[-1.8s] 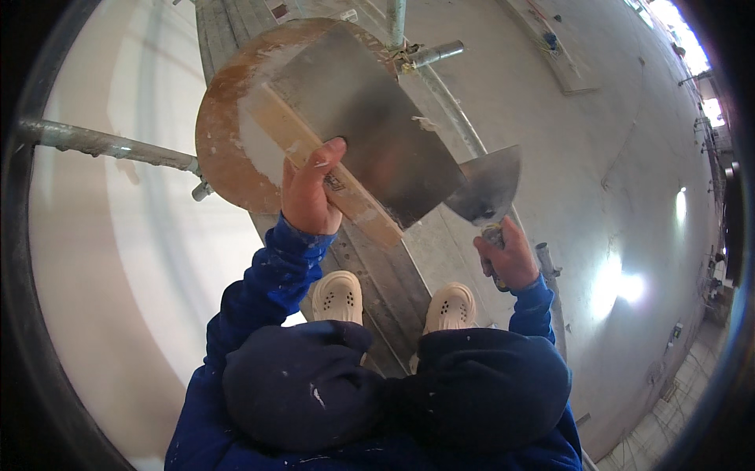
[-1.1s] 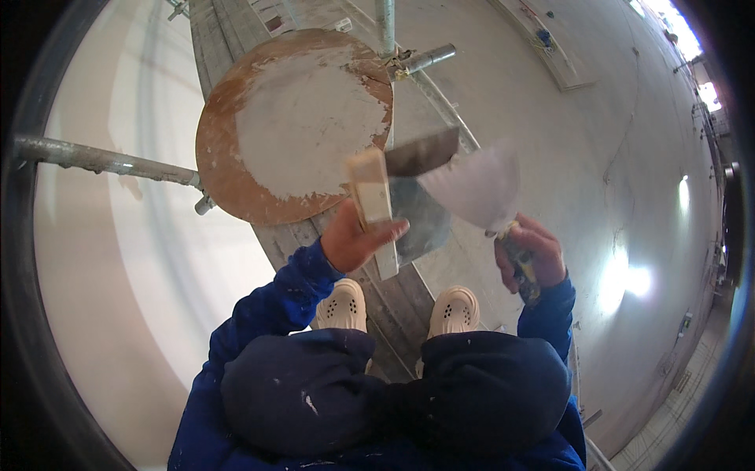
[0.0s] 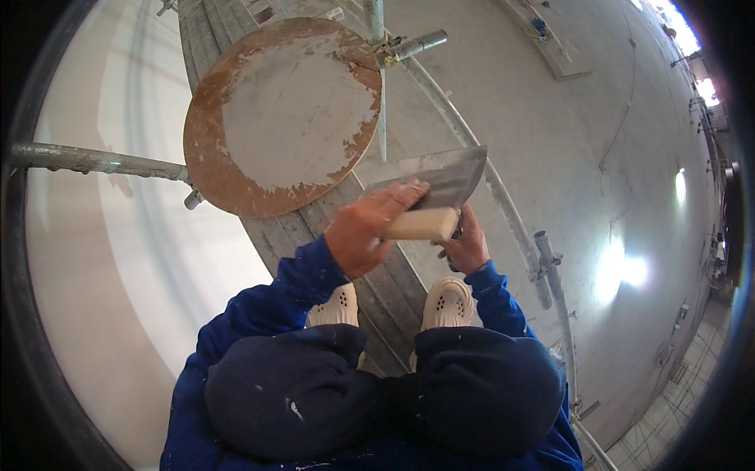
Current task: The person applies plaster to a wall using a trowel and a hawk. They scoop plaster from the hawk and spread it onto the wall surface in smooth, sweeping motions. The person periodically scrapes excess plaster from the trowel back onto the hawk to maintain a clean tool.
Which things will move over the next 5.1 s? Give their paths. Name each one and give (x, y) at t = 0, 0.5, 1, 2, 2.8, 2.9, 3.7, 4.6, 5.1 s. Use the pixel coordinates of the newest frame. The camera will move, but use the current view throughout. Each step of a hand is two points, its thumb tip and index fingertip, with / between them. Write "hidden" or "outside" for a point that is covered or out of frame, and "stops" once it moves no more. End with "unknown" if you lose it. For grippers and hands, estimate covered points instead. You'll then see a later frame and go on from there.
wide rectangular steel trowel with wooden grip: (427, 194) (409, 184) (364, 203) (337, 197) (342, 217) (340, 218) (281, 188) (309, 179) (287, 172)
putty knife with black and yellow handle: (452, 233) (424, 233) (499, 226) (486, 206) (431, 254) (431, 261) (445, 215) (374, 185) (408, 176)
left hand: (397, 227)/(419, 186) (411, 212)/(427, 162) (362, 227)/(391, 215) (334, 227)/(331, 213) (320, 203)/(335, 204) (317, 203)/(332, 204) (260, 187)/(258, 189) (283, 169)/(284, 169) (264, 170)/(260, 169)
right hand: (433, 234)/(447, 211) (411, 248)/(419, 225) (509, 258)/(496, 248) (477, 230)/(481, 219) (452, 283)/(442, 284) (451, 290)/(440, 290) (451, 238)/(459, 224) (384, 221)/(386, 195) (415, 212)/(414, 199)

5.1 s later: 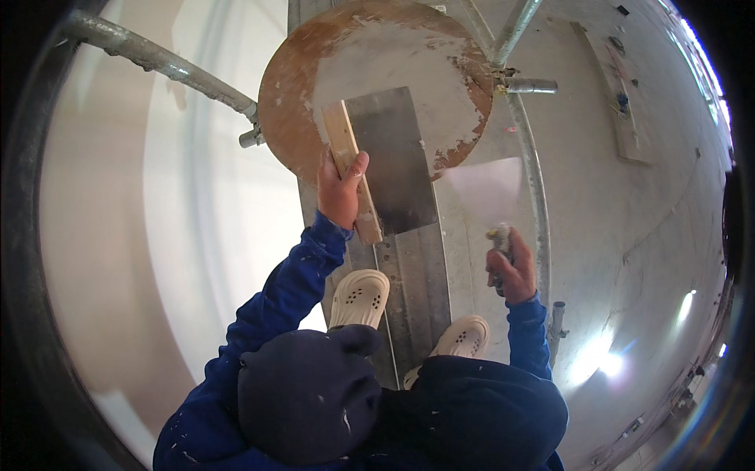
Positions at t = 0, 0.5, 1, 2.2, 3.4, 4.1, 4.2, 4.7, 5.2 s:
wide rectangular steel trowel with wooden grip: (383, 162) (394, 194) (329, 173) (316, 144) stops
putty knife with black and yellow handle: (495, 218) (522, 239) (544, 206) (390, 119) (390, 127) (389, 132) (393, 128) (389, 134) (392, 134)
left hand: (367, 153)/(357, 148) (378, 184)/(369, 173) (310, 169)/(309, 168) unknown
right hand: (490, 254)/(490, 240) (517, 253)/(524, 248) (545, 241)/(552, 233) (384, 143)/(386, 148) (382, 151)/(384, 159) stops

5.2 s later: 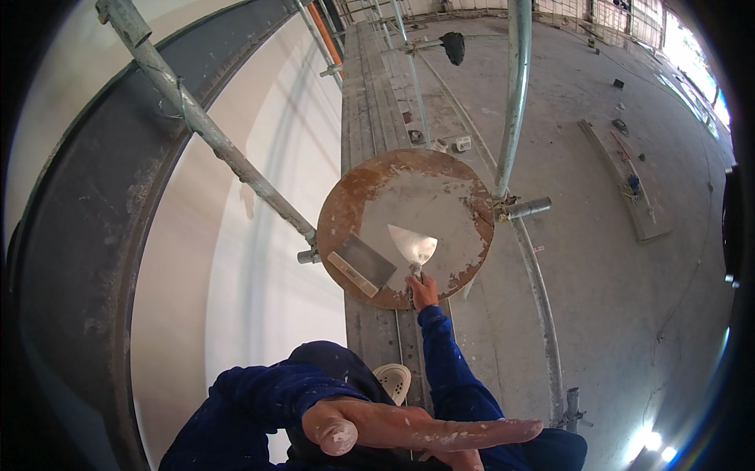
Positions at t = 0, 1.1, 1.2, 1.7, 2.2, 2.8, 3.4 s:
putty knife with black and yellow handle: (415, 260) (449, 274) (433, 269) (420, 262) stops
left hand: (289, 413)/(516, 432) (336, 275)/(323, 278) (333, 275)/(325, 279) (353, 270)/(328, 267) (348, 278)/(330, 272) (336, 287)/(321, 278) (417, 365)/(426, 359)
right hand: (409, 277)/(411, 283) (441, 296)/(455, 290) (431, 292)/(445, 285) (439, 284)/(453, 277) (428, 292)/(445, 281) (483, 256)/(492, 247) (594, 419)/(602, 415)

